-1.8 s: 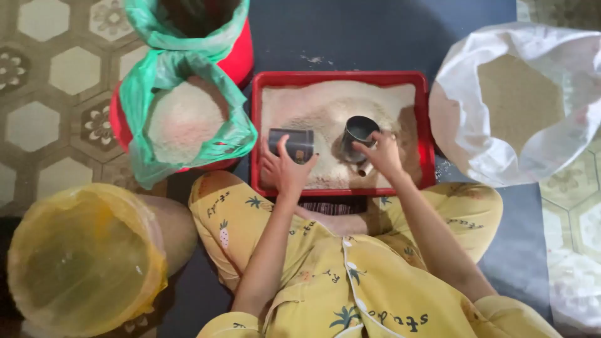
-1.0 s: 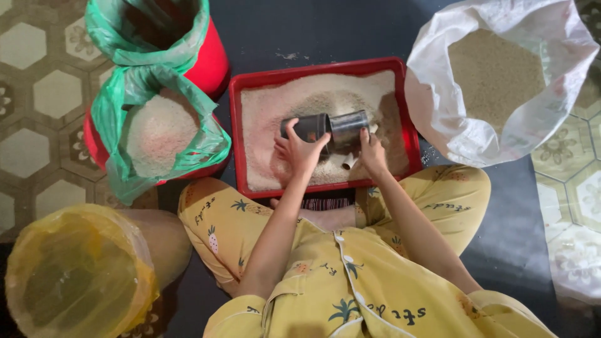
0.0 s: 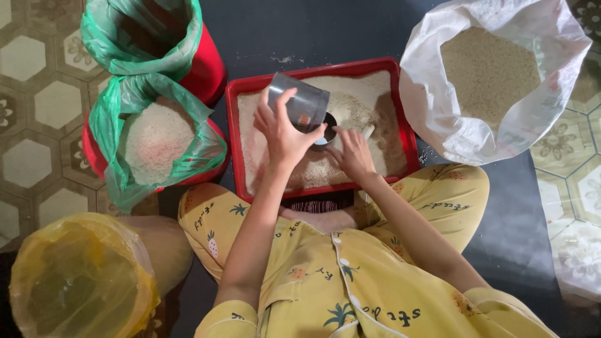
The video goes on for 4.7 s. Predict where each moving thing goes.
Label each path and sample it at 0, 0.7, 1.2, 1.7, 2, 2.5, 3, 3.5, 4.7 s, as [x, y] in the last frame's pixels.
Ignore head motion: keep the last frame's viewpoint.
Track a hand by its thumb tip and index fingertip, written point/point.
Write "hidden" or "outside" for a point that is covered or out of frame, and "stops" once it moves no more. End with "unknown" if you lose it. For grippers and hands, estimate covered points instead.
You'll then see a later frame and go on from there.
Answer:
dark gray tin with gold label: [299, 101] [300, 89] [273, 148] [273, 148] [271, 147] [272, 147] [276, 152] [279, 150] [283, 136]
small metal measuring can: [325, 132] [323, 133] [323, 133] [323, 133] [318, 131] [296, 121] [163, 120] [124, 89] [353, 126]
short cream-colored tube: [362, 137] [358, 151] [343, 128] [333, 141] [347, 149] stops
left hand: [322, 126]/[294, 90] [325, 123]/[326, 94] [300, 159]/[271, 140] [297, 159]/[269, 141] [296, 158]/[268, 140] [298, 158]/[269, 141] [299, 158]/[270, 141] [300, 157]/[273, 141] [310, 138]/[278, 123]
right hand: [326, 148]/[333, 129] [348, 145]/[371, 146] [335, 131]/[347, 123] [343, 141]/[333, 130] [325, 153]/[336, 112] [293, 141]/[309, 92] [176, 126]/[135, 101] [149, 113]/[97, 114] [368, 120]/[374, 132]

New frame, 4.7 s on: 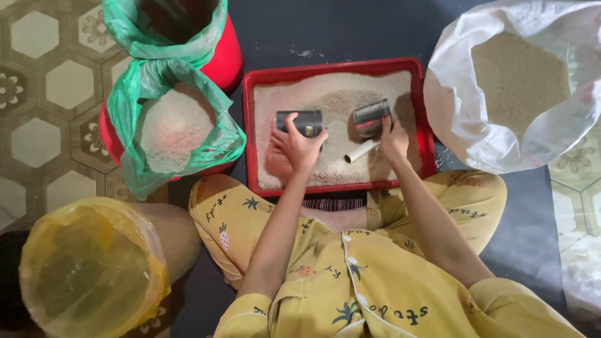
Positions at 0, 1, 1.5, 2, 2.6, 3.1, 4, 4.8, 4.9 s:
dark gray tin with gold label: [300, 125] [324, 117] [298, 100] [306, 98] [321, 77] [298, 106] [284, 144] [284, 138] [285, 138]
small metal measuring can: [372, 118] [367, 117] [348, 96] [336, 121] [334, 123] [334, 123] [334, 123] [335, 122] [333, 118]
short cream-colored tube: [363, 149] [363, 149] [363, 149] [363, 149] [362, 138] [360, 145] [323, 99] [362, 143] [362, 143]
left hand: [327, 128]/[296, 111] [339, 123]/[309, 110] [300, 96]/[268, 95] [331, 108]/[296, 83] [339, 114]/[347, 80] [327, 123]/[299, 96] [308, 159]/[282, 138] [309, 151]/[282, 133] [309, 151]/[284, 131]
right hand: [385, 115]/[388, 128] [374, 119]/[379, 129] [348, 113]/[355, 109] [346, 135]/[351, 119] [364, 141]/[362, 129] [362, 146]/[363, 137] [327, 106]/[324, 95] [321, 144]/[334, 115] [319, 135]/[337, 122]

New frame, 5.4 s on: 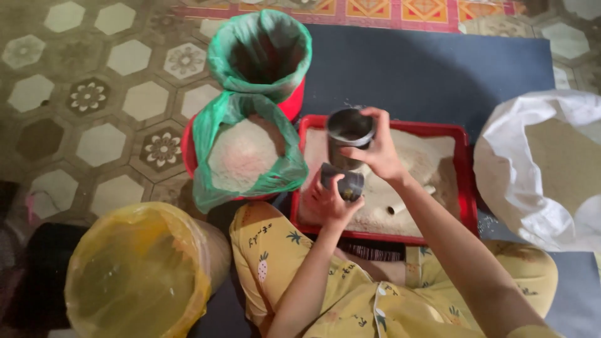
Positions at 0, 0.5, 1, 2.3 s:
small metal measuring can: [349, 137] [291, 116] [264, 86] [245, 119]
left hand: [362, 197]/[342, 177] [362, 195]/[345, 173] [362, 195]/[345, 173] [362, 190]/[333, 164]
right hand: [334, 154]/[361, 113] [290, 139]/[277, 93] [245, 108]/[222, 104] [242, 133]/[257, 111]

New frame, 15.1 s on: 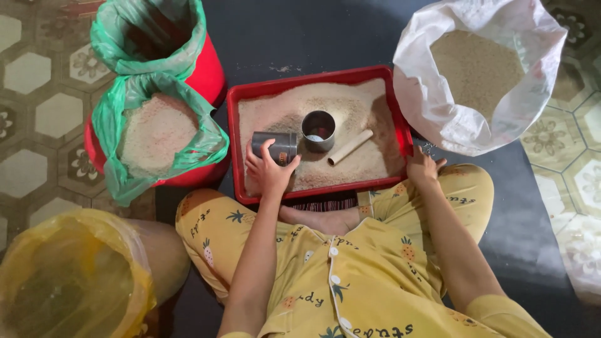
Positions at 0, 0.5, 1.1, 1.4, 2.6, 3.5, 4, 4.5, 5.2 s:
dark gray tin with gold label: [274, 147] [276, 145] [274, 147] [275, 149] [273, 148] [276, 149] [274, 135] [303, 130] [276, 124]
small metal measuring can: [318, 131] [318, 131] [318, 131] [318, 131] [318, 131] [324, 134] [372, 115] [346, 125] [313, 128]
left hand: [302, 158]/[273, 140] [300, 158]/[273, 140] [301, 157]/[273, 141] [302, 159]/[273, 142] [300, 157]/[271, 141] [303, 159]/[274, 140] [303, 146]/[276, 132] [325, 135]/[297, 126] [292, 128]/[256, 124]
right hand: [409, 157]/[415, 150] [320, 203]/[315, 186] [320, 192]/[316, 183] [321, 190]/[316, 183] [312, 198]/[315, 187] [326, 140]/[330, 127] [380, 115]/[380, 114] [356, 118]/[355, 125] [307, 145]/[310, 147]

